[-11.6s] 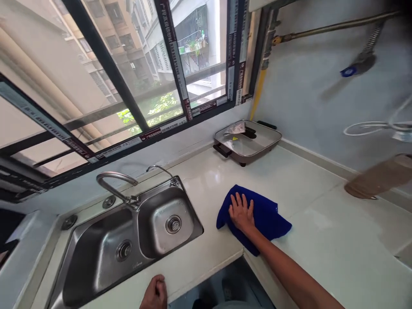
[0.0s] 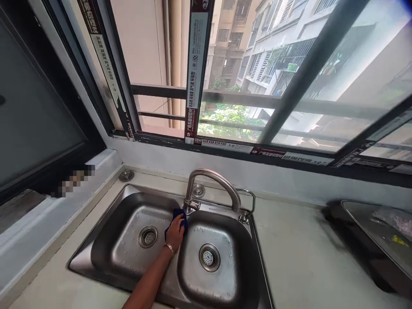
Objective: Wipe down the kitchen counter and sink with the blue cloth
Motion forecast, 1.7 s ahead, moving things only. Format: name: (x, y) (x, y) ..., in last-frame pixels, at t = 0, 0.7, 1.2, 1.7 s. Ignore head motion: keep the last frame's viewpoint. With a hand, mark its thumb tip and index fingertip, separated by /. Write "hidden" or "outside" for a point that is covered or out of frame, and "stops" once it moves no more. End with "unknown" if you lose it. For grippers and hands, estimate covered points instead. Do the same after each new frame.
blue cleaning cloth: (177, 223) (163, 270) (166, 282) (175, 284)
left hand: (181, 226)/(184, 220) (176, 286)/(181, 277) (175, 300)/(179, 284) (187, 295)/(188, 280)

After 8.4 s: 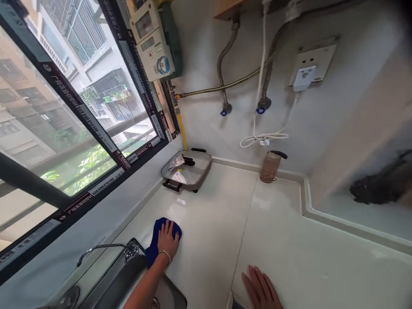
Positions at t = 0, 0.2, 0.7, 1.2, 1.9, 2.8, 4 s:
blue cleaning cloth: (162, 238) (184, 247) (216, 254) (199, 219) (165, 199) (159, 227) (253, 266)
left hand: (176, 233)/(172, 222) (200, 249)/(199, 232) (236, 267)/(240, 244) (213, 216)/(211, 205) (179, 191)/(175, 185) (169, 217)/(163, 213) (274, 278)/(278, 258)
right hand: (248, 305)/(244, 277) (245, 306)/(244, 276) (245, 301)/(248, 274) (249, 306)/(246, 273) (259, 305)/(247, 274) (252, 300)/(247, 270) outside/(270, 306)

